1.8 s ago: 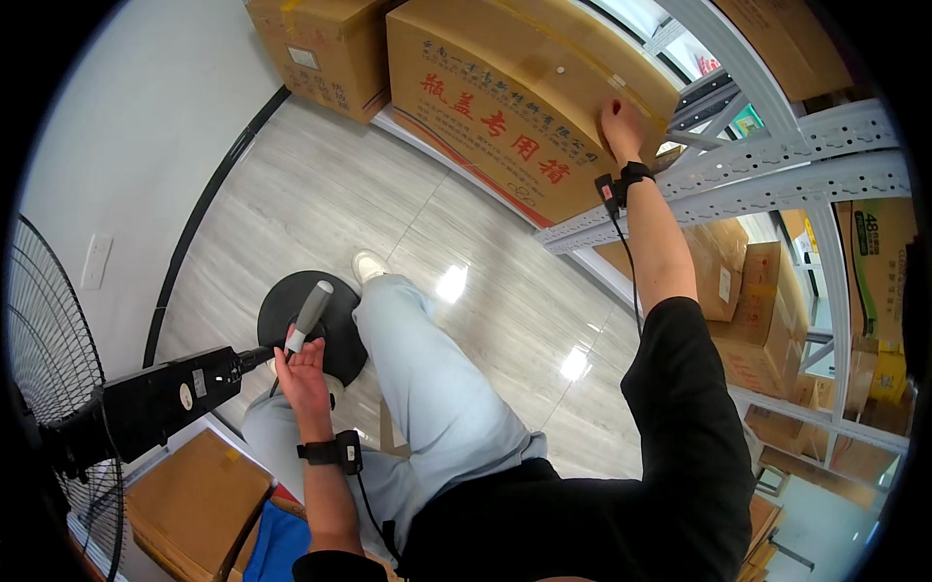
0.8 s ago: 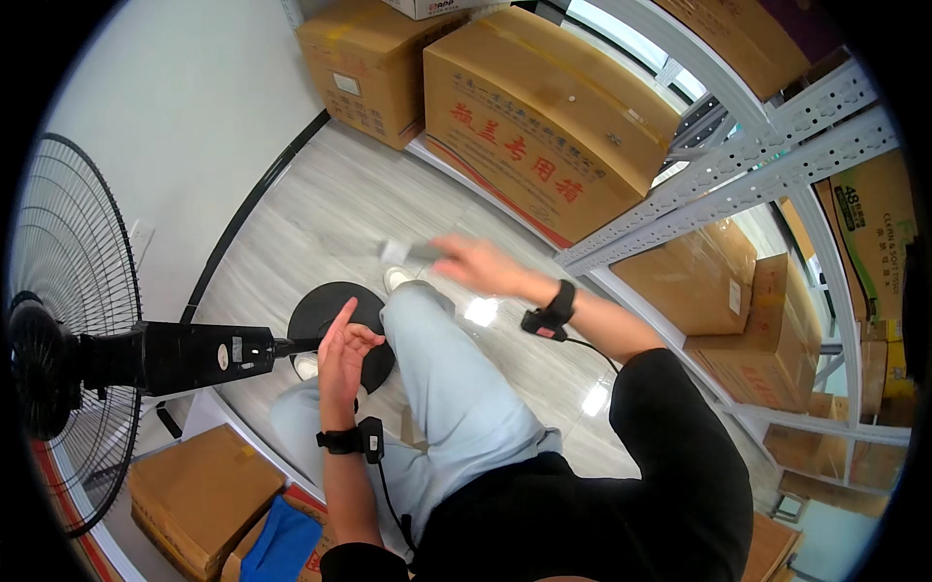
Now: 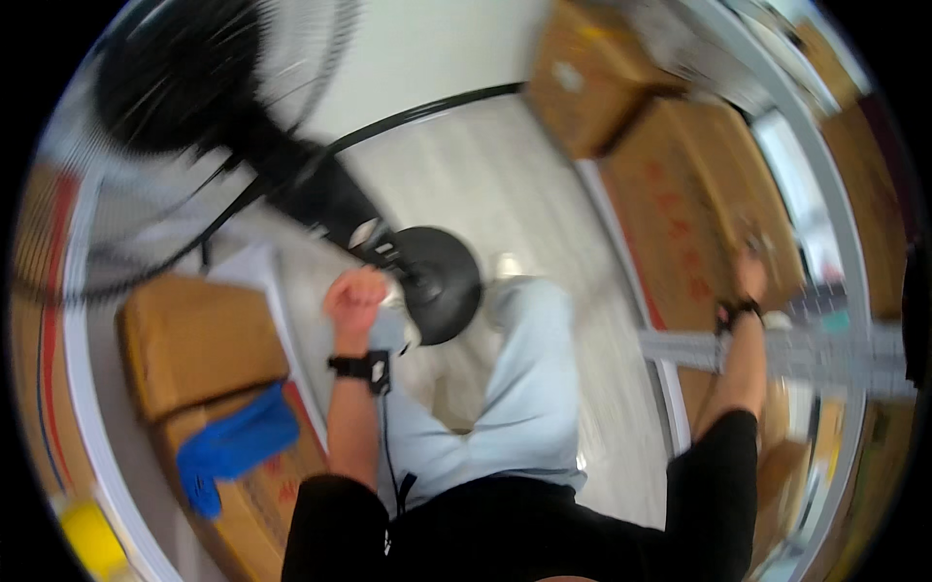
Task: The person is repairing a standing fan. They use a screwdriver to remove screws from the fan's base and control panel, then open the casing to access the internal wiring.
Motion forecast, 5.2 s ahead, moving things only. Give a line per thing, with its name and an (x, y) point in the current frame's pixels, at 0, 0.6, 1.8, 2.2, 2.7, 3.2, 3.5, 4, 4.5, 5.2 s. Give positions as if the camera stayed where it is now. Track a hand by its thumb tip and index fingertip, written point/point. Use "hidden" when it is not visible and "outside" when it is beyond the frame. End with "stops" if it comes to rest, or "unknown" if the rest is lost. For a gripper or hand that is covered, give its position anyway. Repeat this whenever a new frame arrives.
grey-handled screwdriver: (751, 239) (772, 241) (409, 156) (380, 170) (411, 176) (457, 245) (462, 275) (449, 291) (420, 314) (382, 322)
black fan control panel cover: (329, 208) (345, 208) (331, 219) (316, 209) (302, 215) (294, 297) (320, 316) (336, 324) (326, 315) (321, 304)
left hand: (344, 278)/(349, 300) (309, 220)/(342, 161) (291, 221)/(344, 164) (286, 215)/(326, 152) (295, 249)/(301, 186) (246, 312)/(268, 262) (240, 321)/(276, 273) (250, 324)/(283, 279) (329, 320)/(328, 301) (332, 320)/(315, 294)
right hand: (743, 242)/(743, 261) (761, 241)/(764, 260) (368, 198)/(391, 175) (328, 211)/(358, 158) (360, 210)/(391, 163) (429, 280)/(445, 277) (447, 305)/(460, 302) (436, 325)/(437, 308) (414, 348)/(412, 334) (407, 345)/(399, 314)

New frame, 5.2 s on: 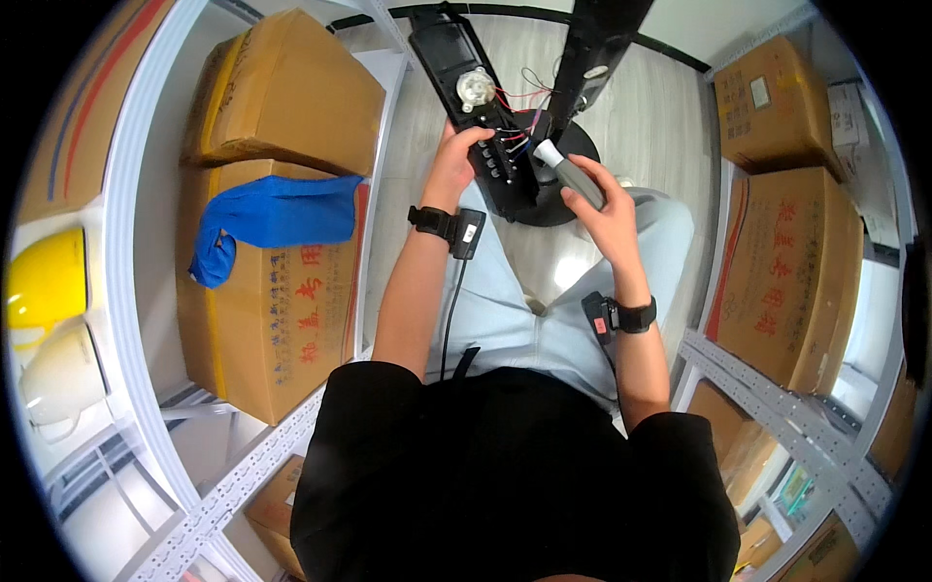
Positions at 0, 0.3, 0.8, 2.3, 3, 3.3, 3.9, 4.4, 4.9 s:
grey-handled screwdriver: (552, 156) (553, 143) (552, 141) (543, 125) (528, 105) (514, 107) (527, 103) (510, 105) (530, 104)
black fan control panel cover: (479, 112) (484, 110) (486, 110) (499, 119) (501, 122) stops
left hand: (485, 130)/(477, 100) (489, 129)/(477, 101) (493, 130)/(484, 102) (504, 132)/(503, 105) (505, 131)/(509, 105) stops
right hand: (564, 190)/(571, 159) (574, 165)/(582, 147) (578, 156)/(584, 143) (561, 121)/(584, 109) (544, 89)/(549, 72) (530, 94)/(526, 63) (544, 87)/(553, 64) (527, 95)/(527, 68) (544, 88)/(556, 59)

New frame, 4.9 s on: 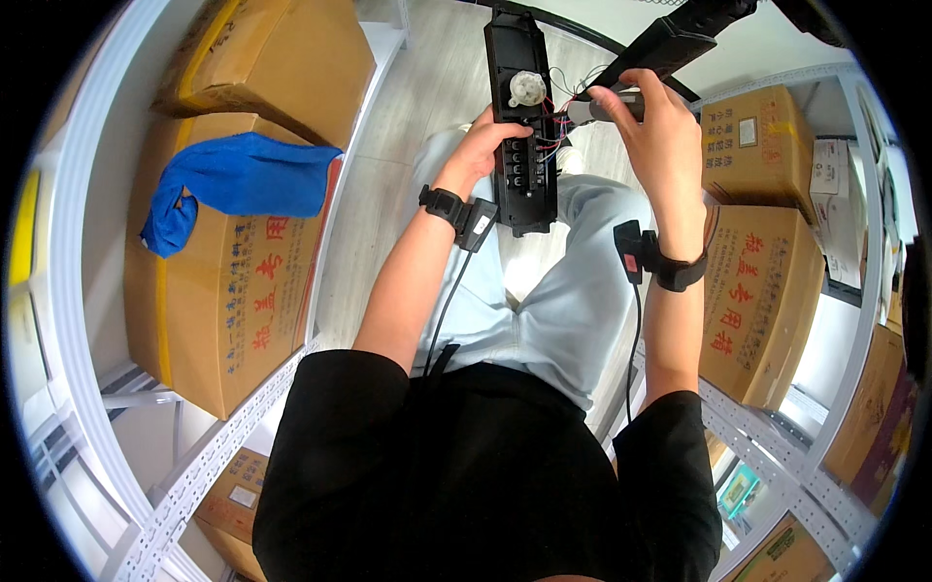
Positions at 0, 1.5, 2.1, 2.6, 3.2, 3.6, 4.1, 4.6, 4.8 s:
grey-handled screwdriver: (582, 111) (614, 112) (591, 108) (582, 117) (591, 113) (608, 122) (585, 168) (565, 169) (561, 169)
left hand: (531, 130)/(535, 103) (527, 113)/(528, 104) (492, 89)/(490, 80) (494, 90)/(493, 64) (498, 92)/(507, 84) (493, 90)/(495, 85) (489, 90)/(493, 84) stops
right hand: (601, 99)/(620, 76) (649, 113)/(669, 113) (632, 125)/(645, 125) (619, 132)/(634, 131) (630, 124)/(645, 123) (627, 161)/(615, 152) (581, 202)/(581, 181) (553, 190)/(564, 177) (553, 190)/(565, 174)

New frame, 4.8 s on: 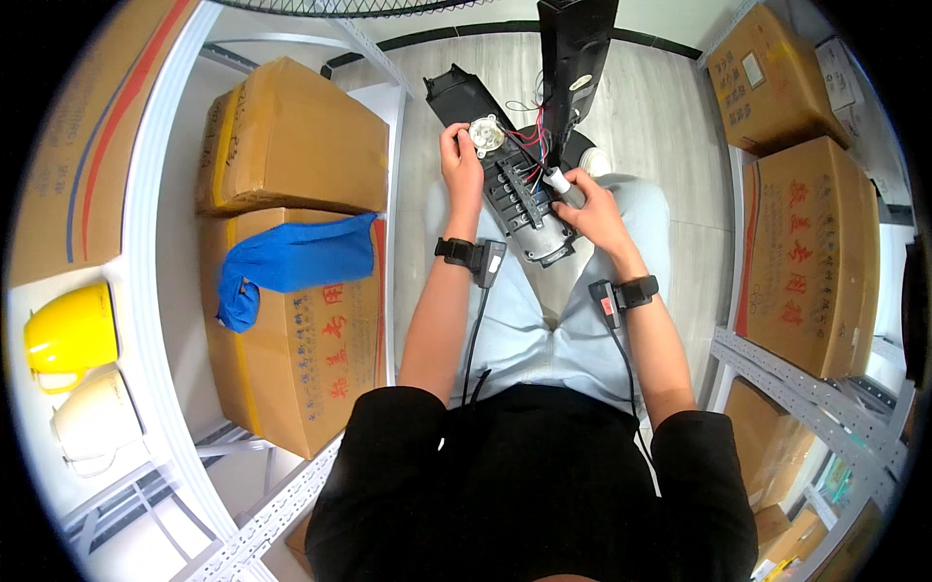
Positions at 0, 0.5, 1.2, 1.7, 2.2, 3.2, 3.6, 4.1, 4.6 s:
grey-handled screwdriver: (558, 182) (556, 185) (558, 181) (579, 198) (563, 223) (547, 218) stops
left hand: (463, 132)/(466, 126) (458, 122)/(459, 113) (513, 183)/(505, 160) (509, 174)/(490, 147) stops
right hand: (556, 205)/(564, 185) (557, 208)/(565, 186) (549, 203)/(564, 183) (598, 232)/(605, 201) (586, 223)/(607, 203) (568, 223)/(587, 199) (572, 222)/(589, 200) (576, 223)/(587, 200) (567, 218)/(592, 199)

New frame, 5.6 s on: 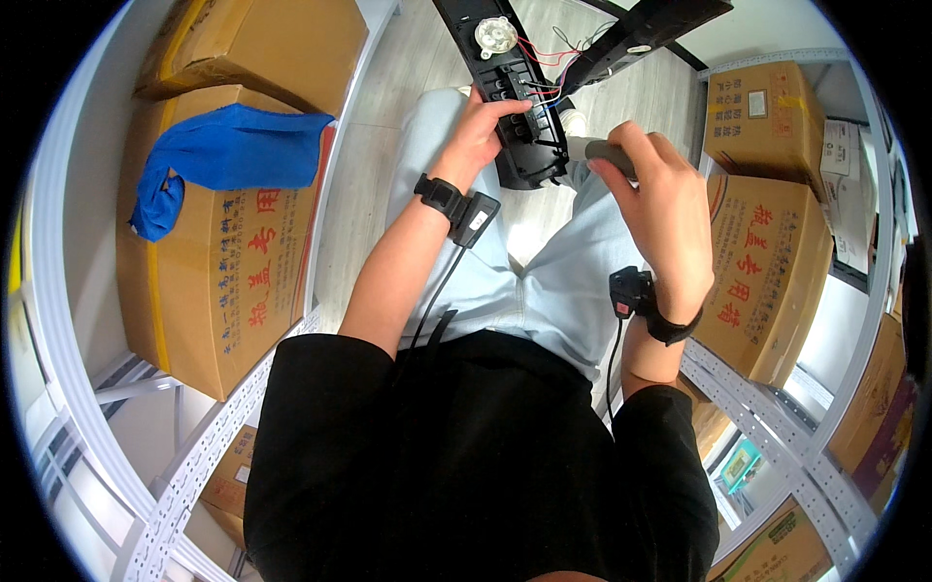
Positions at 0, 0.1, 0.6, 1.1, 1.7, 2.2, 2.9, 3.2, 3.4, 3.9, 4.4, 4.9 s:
grey-handled screwdriver: (580, 147) (581, 148) (578, 144) (572, 148) (589, 143) (585, 138) (592, 142) (594, 143) (585, 136) (586, 138) (626, 129) (614, 117)
left hand: (528, 104)/(517, 77) (528, 104)/(516, 77) (528, 104)/(516, 78) (528, 106)/(515, 78) (530, 104)/(516, 77) (529, 106)/(514, 77) (530, 106)/(518, 78) (530, 106)/(517, 78) (529, 105)/(515, 78) (528, 105)/(514, 77) (528, 103)/(515, 78) (528, 109)/(460, 47)
right hand: (604, 164)/(620, 143) (600, 166)/(615, 141) (589, 157)/(614, 138) (607, 160)/(618, 149) (606, 144)/(629, 133) (615, 147)/(618, 120) (617, 146)/(635, 125) (625, 152)/(635, 124) (611, 147)/(626, 119) (617, 153)/(632, 123) (663, 149)/(703, 130) (657, 134)/(673, 134)

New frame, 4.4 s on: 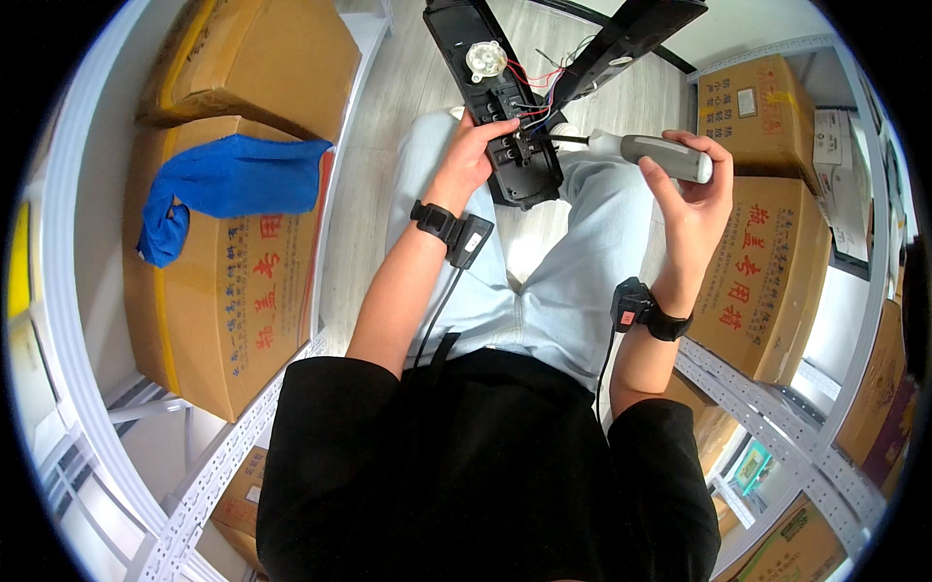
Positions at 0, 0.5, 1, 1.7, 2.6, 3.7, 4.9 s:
grey-handled screwdriver: (609, 144) (600, 132) (596, 136) (660, 169) (526, 121) (515, 57) (551, 87)
black fan control panel cover: (498, 102) (502, 104) (502, 107) (505, 107) (508, 104) (519, 106) (507, 102)
left hand: (516, 123)/(503, 99) (517, 129)/(449, 71) (518, 126)/(508, 94) (509, 109)/(511, 106) (517, 119)/(521, 121) (529, 124)/(535, 139) (523, 133)/(458, 66)
right hand: (646, 161)/(685, 137) (642, 145)/(658, 143) (637, 147)/(649, 148) (712, 165)/(703, 159) (530, 133)/(529, 109) (502, 49)/(514, 39) (556, 76)/(583, 68)

